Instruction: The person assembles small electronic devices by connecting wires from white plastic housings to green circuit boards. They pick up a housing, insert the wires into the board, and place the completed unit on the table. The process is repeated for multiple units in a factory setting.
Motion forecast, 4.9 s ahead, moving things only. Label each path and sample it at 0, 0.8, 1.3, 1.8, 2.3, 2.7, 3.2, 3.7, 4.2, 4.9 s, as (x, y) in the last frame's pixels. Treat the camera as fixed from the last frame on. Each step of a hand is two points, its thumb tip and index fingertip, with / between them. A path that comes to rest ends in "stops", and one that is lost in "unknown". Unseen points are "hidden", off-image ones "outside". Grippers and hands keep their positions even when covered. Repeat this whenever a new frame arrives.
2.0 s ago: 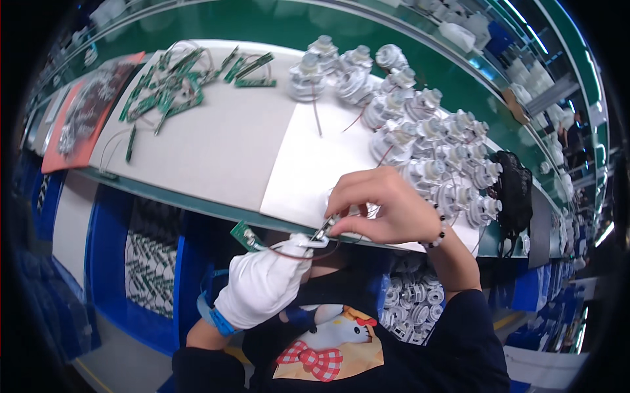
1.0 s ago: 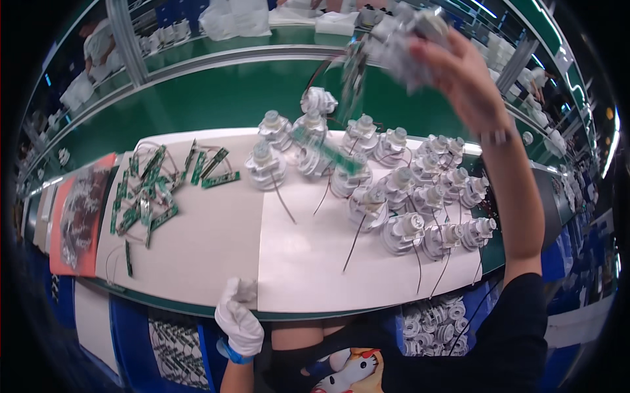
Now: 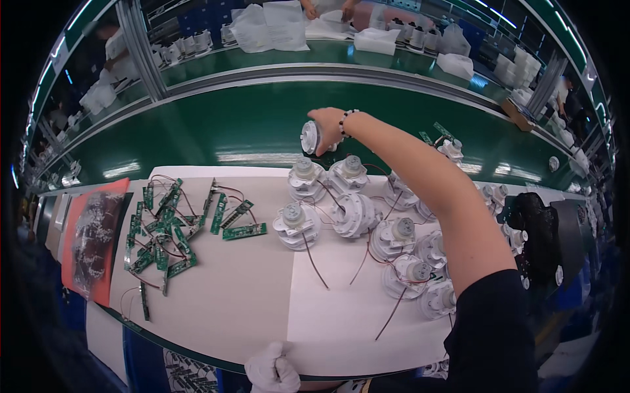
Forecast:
white plastic motor housing: (314, 138) (320, 337) (333, 362) (338, 349) (330, 356) (338, 348) (349, 338) (319, 337) (338, 363) (336, 353)
left hand: (279, 361)/(272, 344) (316, 367)/(274, 322) (318, 350)/(306, 323) (328, 348)/(313, 328) (341, 351)/(311, 333) (332, 349)/(307, 322) (357, 332)/(351, 328) (359, 341)/(342, 321) (335, 357)/(333, 338) (332, 350)/(335, 333)
right hand: (319, 157)/(311, 118) (294, 350)/(283, 336) outside (514, 244)/(512, 238) (531, 237)/(533, 235) (566, 225)/(566, 220) (424, 337)/(420, 339) (383, 353)/(382, 353) (351, 363)/(348, 360) (342, 357)/(342, 357)

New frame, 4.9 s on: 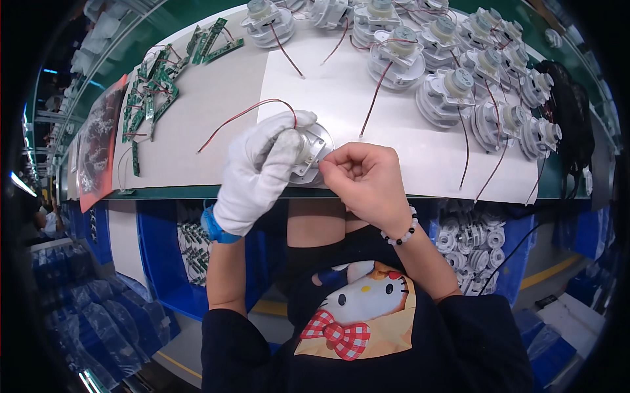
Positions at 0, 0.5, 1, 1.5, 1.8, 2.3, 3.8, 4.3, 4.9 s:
red and black connector wire: (323, 163) (355, 159) (359, 167) (357, 183) (349, 182) (345, 178) (348, 181) (350, 181) (316, 174)
wired pair of green circuit boards: (134, 162) (134, 162) (139, 157) (153, 163) (132, 180) (279, 214) (281, 200) (286, 216) (286, 204)
left hand: (295, 138)/(304, 122) (250, 136)/(239, 93) (143, 155)/(141, 150) (164, 170)/(159, 171) (138, 184)/(141, 181) (291, 236)/(291, 224) (295, 233)/(306, 233) (304, 238)/(305, 223) (282, 227)/(284, 214)
right hand: (320, 166)/(322, 169) (360, 161)/(355, 157) (373, 197)/(364, 195) (364, 230)/(362, 231) (349, 233)/(342, 231) (315, 217)/(313, 211) (336, 209)/(328, 209) (331, 210)/(329, 210) (298, 212)/(303, 205)

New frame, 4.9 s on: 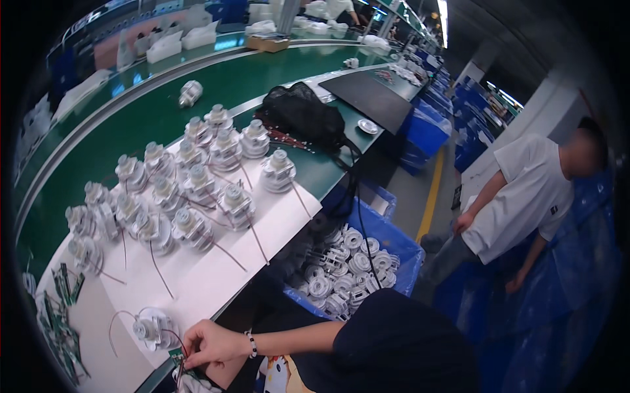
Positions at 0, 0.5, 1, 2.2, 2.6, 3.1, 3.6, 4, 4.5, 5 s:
red and black connector wire: (176, 337) (182, 332) (189, 327) (194, 331) (193, 335) (191, 335) (190, 339) hidden hidden hidden
wired pair of green circuit boards: (179, 365) (178, 370) (190, 381) (181, 377) (186, 387) (182, 390) (183, 388) (179, 385) hidden hidden
left hand: (191, 380)/(186, 372) (189, 384)/(187, 375) (204, 379)/(191, 369) (206, 368)/(181, 358) (203, 378)/(180, 367) (195, 376)/(178, 371) (197, 377)/(186, 372) (197, 375)/(183, 368) (189, 362)/(187, 357) (189, 352)/(198, 345)
right hand: (188, 365)/(189, 359) (186, 363)/(180, 364) (203, 358)/(196, 356) (206, 364)/(196, 356) (207, 368)/(192, 361) (208, 368)/(191, 365) (207, 373)/(197, 371) (212, 369)/(202, 363) (204, 341)/(199, 337) (194, 340)/(196, 341)

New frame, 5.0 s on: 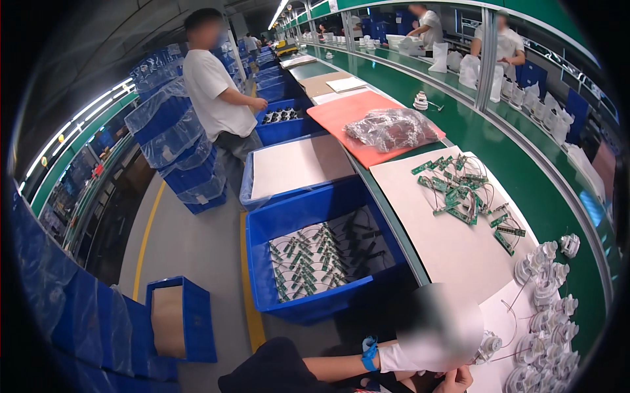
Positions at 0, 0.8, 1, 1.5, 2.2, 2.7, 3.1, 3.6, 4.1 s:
red and black connector wire: hidden (449, 365) (456, 366) (463, 358) hidden hidden hidden (437, 336) hidden
wired pair of green circuit boards: hidden (417, 341) (413, 341) (410, 326) (412, 335) (410, 335) (408, 333) (423, 285) (442, 303)
left hand: (448, 357)/(444, 362) (431, 356)/(433, 356) (431, 357)/(432, 357) (439, 345)/(443, 337) (445, 354)/(456, 340) (443, 354)/(456, 340) (441, 356)/(461, 340) (438, 310)/(445, 305) (459, 322)/(461, 317)
right hand: (451, 362)/(447, 362) (512, 324)/(518, 318) (500, 315)/(505, 301) (486, 339)/(488, 337) (468, 356)/(470, 353) (465, 356)/(467, 353) (460, 354)/(470, 346) outside (472, 373)/(513, 350)

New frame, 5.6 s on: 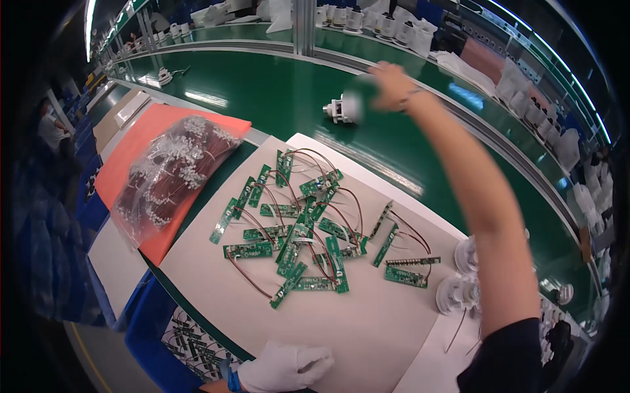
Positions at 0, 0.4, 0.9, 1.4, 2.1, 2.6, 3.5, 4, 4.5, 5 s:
white plastic motor housing: (343, 109) (359, 107) (429, 339) (430, 379) outside outside stops
wired pair of green circuit boards: (403, 253) (403, 253) (403, 253) (403, 253) (403, 253) (402, 233) (385, 388) outside outside outside
left hand: (328, 366)/(326, 363) (331, 362)/(327, 361) (314, 332)/(310, 328) (339, 360)/(339, 342) outside/(435, 380) (402, 255)/(394, 247) (393, 386)/(387, 380) outside outside outside
right hand: (376, 107)/(373, 71) (358, 126)/(357, 95) (428, 374)/(433, 331) outside/(453, 377) (460, 380)/(466, 371) outside outside/(440, 389) outside outside outside

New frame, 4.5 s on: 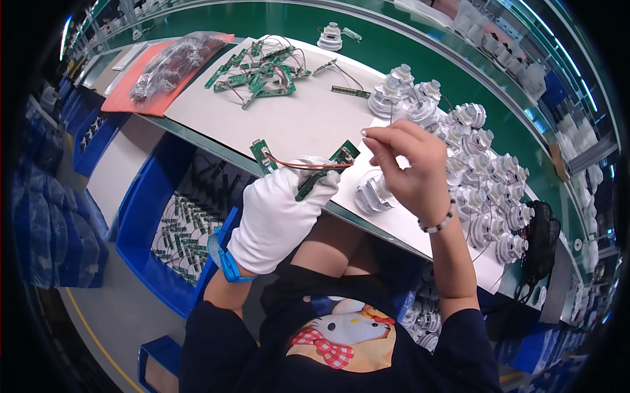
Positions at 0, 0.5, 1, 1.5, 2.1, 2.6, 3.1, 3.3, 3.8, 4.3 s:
wired pair of green circuit boards: (303, 163) (292, 165) (295, 172) (305, 173) (309, 170) (301, 146) (282, 145) (315, 146) (317, 148) (323, 149)
left hand: (333, 179)/(323, 166) (315, 181)/(306, 165) (313, 192)/(309, 175) (317, 197)/(322, 175) (325, 193)/(321, 176) (298, 157)/(296, 154) (281, 148)/(278, 137) (311, 156)/(305, 146) (310, 161)/(307, 148) (326, 162)/(324, 158)
right hand: (367, 146)/(366, 137) (353, 161)/(355, 157) (352, 171)/(359, 168) (357, 174)/(357, 166) (353, 177)/(345, 160) (496, 153)/(495, 143) (518, 233)/(519, 233) (519, 242)/(520, 240) (518, 251)/(521, 249) (559, 250)/(557, 249)

